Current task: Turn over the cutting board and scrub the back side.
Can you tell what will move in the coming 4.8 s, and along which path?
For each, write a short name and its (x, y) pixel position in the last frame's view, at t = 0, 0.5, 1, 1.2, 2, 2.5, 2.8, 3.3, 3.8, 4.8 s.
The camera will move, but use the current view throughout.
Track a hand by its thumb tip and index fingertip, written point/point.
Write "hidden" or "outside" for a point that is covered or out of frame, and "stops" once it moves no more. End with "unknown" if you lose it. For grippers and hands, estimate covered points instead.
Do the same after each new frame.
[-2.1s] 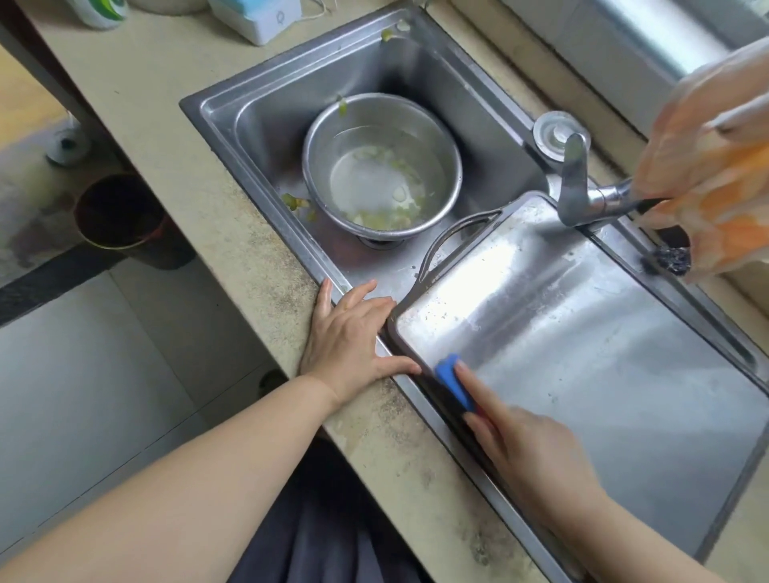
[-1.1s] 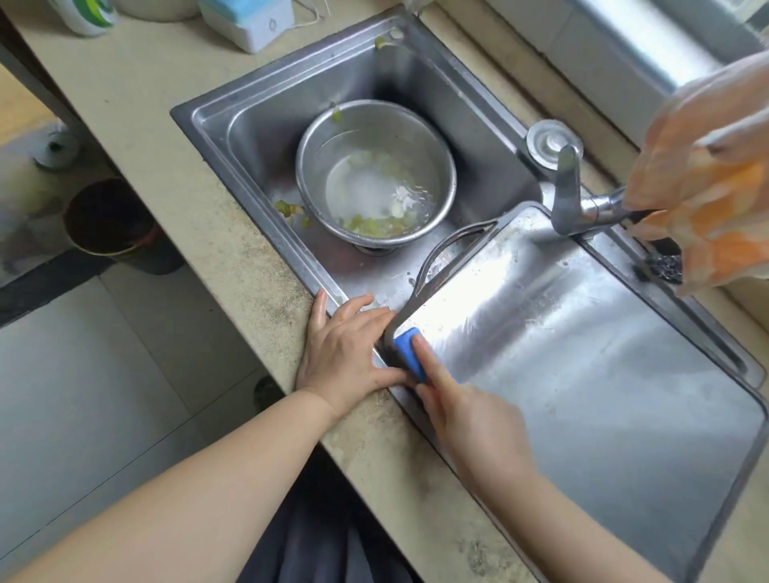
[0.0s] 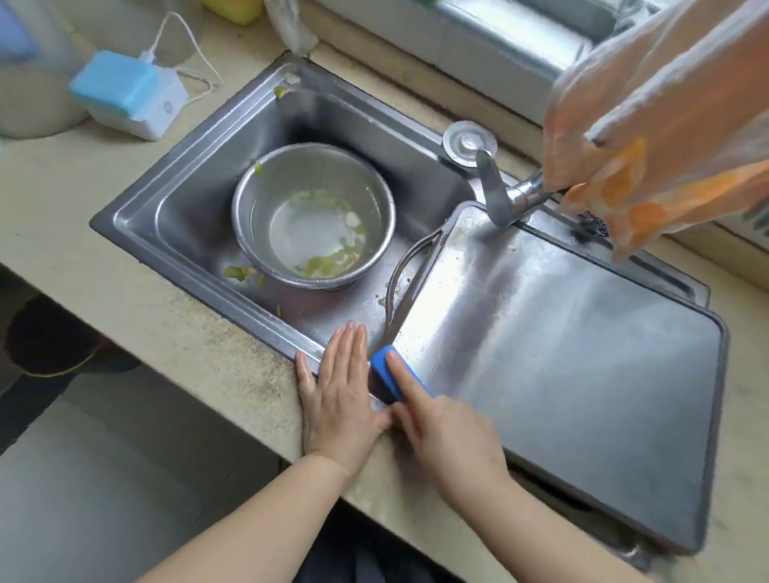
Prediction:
stainless steel cutting board: (565, 361) (560, 355) (547, 344) (546, 342) (537, 339) (539, 348) (536, 348) (538, 348) (536, 348) (544, 354)
blue scrub brush: (387, 371) (416, 352) (419, 331) (426, 336) (424, 277) (550, 378) (511, 408) (550, 443) (417, 399) (572, 406)
left hand: (412, 413)/(362, 338) (389, 377)/(384, 376) (381, 375)/(386, 381) (380, 380)/(386, 377) (379, 373)/(388, 374) (376, 382)/(385, 377) (379, 380)/(385, 377) (381, 381)/(389, 378) (381, 379)/(388, 378) (389, 380)/(390, 379)
right hand: (399, 398)/(394, 348) (404, 384)/(430, 342) (409, 354)/(440, 315) (424, 353)/(450, 316) (416, 298)/(435, 264) (534, 393)/(576, 369) (497, 427)/(540, 398) (526, 456)/(577, 439) (398, 419)/(437, 388) (556, 422)/(591, 393)

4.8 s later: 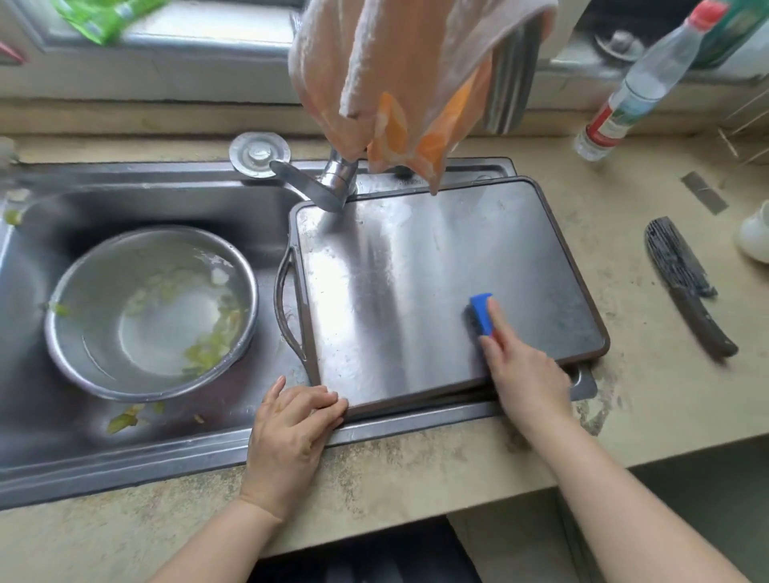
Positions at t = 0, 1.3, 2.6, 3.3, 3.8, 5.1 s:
stainless steel cutting board: (439, 292) (470, 282) (437, 322) (430, 332) (432, 330) (423, 328)
blue scrub brush: (482, 314) (300, 277) (260, 324) (337, 252) (313, 300) (428, 311)
left hand: (340, 408)/(342, 404) (288, 303)/(300, 322) (269, 340)/(271, 341) (265, 337)/(268, 326) (272, 322)/(281, 316) (365, 318)/(349, 273)
right hand: (480, 334)/(487, 294) (315, 290)/(296, 255) (275, 339)/(250, 299) (340, 278)/(340, 238) (325, 326)/(322, 283) (433, 337)/(432, 285)

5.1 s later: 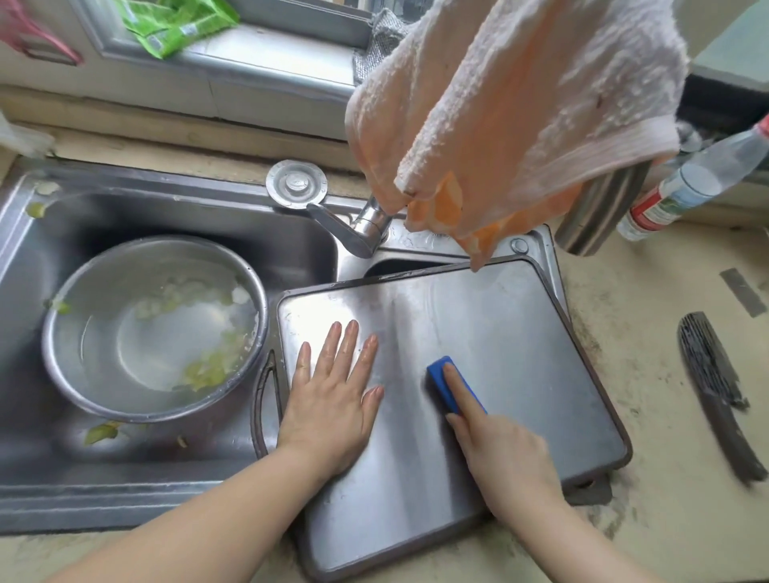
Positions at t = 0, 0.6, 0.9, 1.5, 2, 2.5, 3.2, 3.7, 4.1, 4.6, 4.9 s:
blue scrub brush: (445, 383) (441, 292) (442, 348) (443, 343) (384, 353) (442, 313) (393, 350) (472, 305) (463, 272) (382, 288) (514, 296)
metal faucet lever handle: (340, 230) (340, 230) (345, 233) (355, 239) (341, 241) (342, 237) (348, 236) (341, 237) stops
left hand: (377, 381)/(368, 329) (377, 381)/(369, 330) (347, 253)/(360, 198) (336, 242)/(359, 190) (371, 349)/(364, 292) (339, 236)/(340, 220) (340, 231)/(337, 228) (341, 268)/(340, 212) (391, 372)/(359, 318) (382, 368)/(359, 315) (391, 368)/(358, 315)
right hand: (445, 412)/(454, 357) (441, 317)/(446, 275) (451, 373)/(463, 327) (449, 360)/(459, 321) (392, 375)/(394, 332) (445, 329)/(452, 292) (402, 371)/(403, 324) (472, 324)/(481, 288) (472, 289)/(478, 274) (384, 314)/(390, 271) (514, 307)/(527, 279)

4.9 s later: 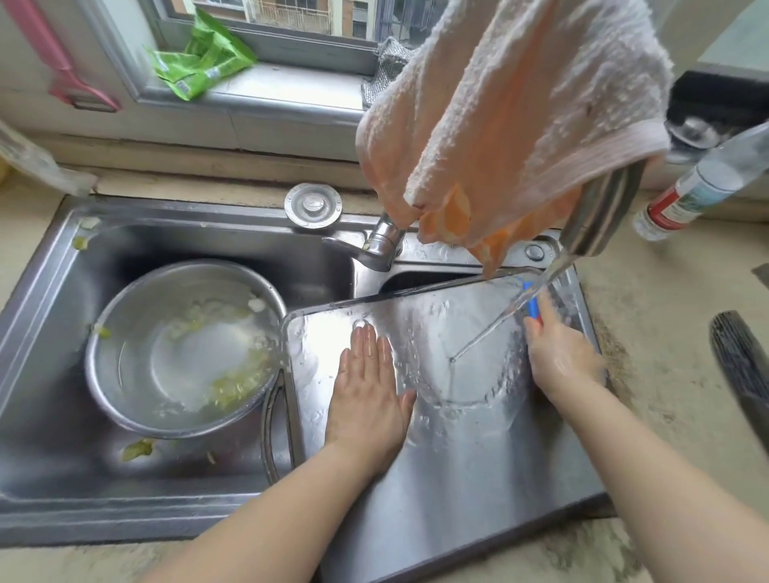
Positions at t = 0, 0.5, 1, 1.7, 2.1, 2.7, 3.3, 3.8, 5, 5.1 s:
stainless steel cutting board: (457, 423) (450, 421) (464, 405) (521, 381) (537, 371) (540, 368) (542, 366) (540, 369) (543, 380) (552, 390)
blue scrub brush: (531, 302) (472, 361) (402, 363) (383, 333) (391, 343) (385, 314) (396, 368) (460, 270) (403, 333) (430, 321)
left hand: (411, 378)/(376, 327) (410, 374)/(376, 324) (275, 369)/(284, 388) (340, 373)/(349, 385) (361, 378)/(349, 353) (369, 382)/(358, 341) (371, 380)/(361, 340) (368, 384)/(359, 342) (379, 402)/(361, 358) (390, 428)/(367, 379)
right hand: (532, 313)/(543, 284) (477, 382)/(489, 341) (412, 385)/(412, 341) (386, 352)/(380, 312) (401, 360)/(391, 317) (397, 330)/(385, 291) (401, 384)/(388, 341) (464, 290)/(462, 257) (413, 352)/(404, 311) (439, 338)/(432, 300)

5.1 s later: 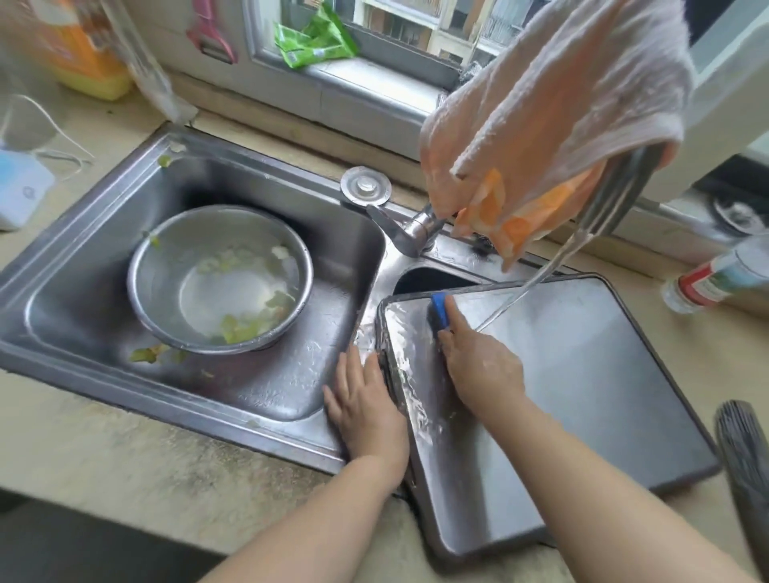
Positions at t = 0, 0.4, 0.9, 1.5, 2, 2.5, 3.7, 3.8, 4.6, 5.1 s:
stainless steel cutting board: (538, 403) (554, 428) (550, 426) (543, 430) (542, 430) (514, 436) (503, 408) (500, 407) (487, 376) (480, 364)
blue scrub brush: (440, 310) (398, 332) (436, 317) (527, 311) (437, 345) (432, 346) (347, 315) (369, 305) (500, 323) (432, 334)
left hand: (375, 396)/(368, 345) (394, 432)/(387, 365) (392, 440)/(390, 371) (393, 446)/(389, 375) (391, 447)/(391, 378) (337, 434)/(348, 362) (337, 395)/(325, 343) (333, 403)/(328, 345) (314, 347)/(327, 318) (308, 324)/(321, 308)
right hand: (444, 327)/(447, 293) (405, 349)/(405, 311) (441, 332)/(440, 297) (526, 324)/(539, 292) (447, 366)/(447, 325) (436, 367)/(436, 324) (353, 345)/(348, 298) (374, 324)/(372, 289) (497, 337)/(507, 304) (434, 350)/(442, 310)

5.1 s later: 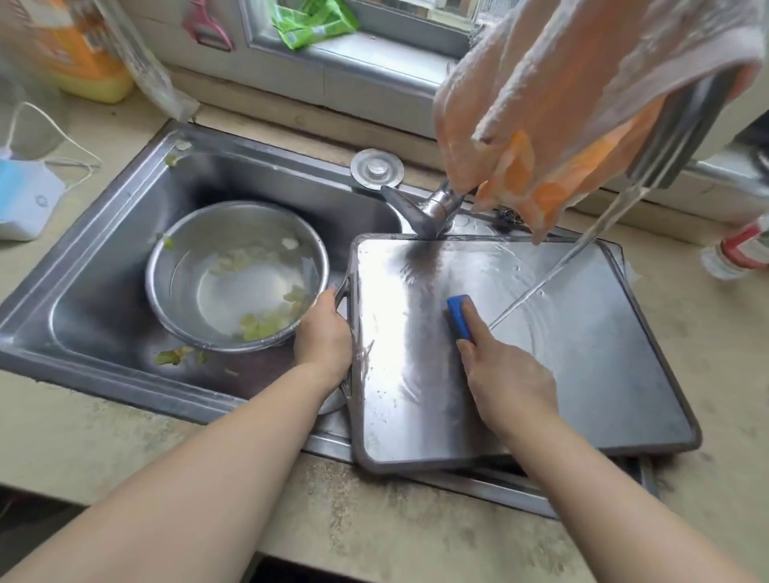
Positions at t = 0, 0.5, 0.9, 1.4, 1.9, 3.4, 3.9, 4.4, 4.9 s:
stainless steel cutting board: (511, 346) (516, 347) (513, 350) (509, 357) (492, 357) (487, 360) (485, 357) (493, 352) (491, 353)
blue scrub brush: (459, 317) (419, 300) (410, 316) (474, 305) (544, 314) (541, 274) (509, 283) (374, 317) (469, 316)
right hand: (463, 334)/(468, 292) (426, 324)/(423, 275) (424, 348)/(410, 295) (475, 318)/(478, 284) (546, 335)/(568, 289) (546, 309)/(558, 255) (514, 313)/(529, 264) (396, 348)/(385, 284) (477, 345)/(489, 290)

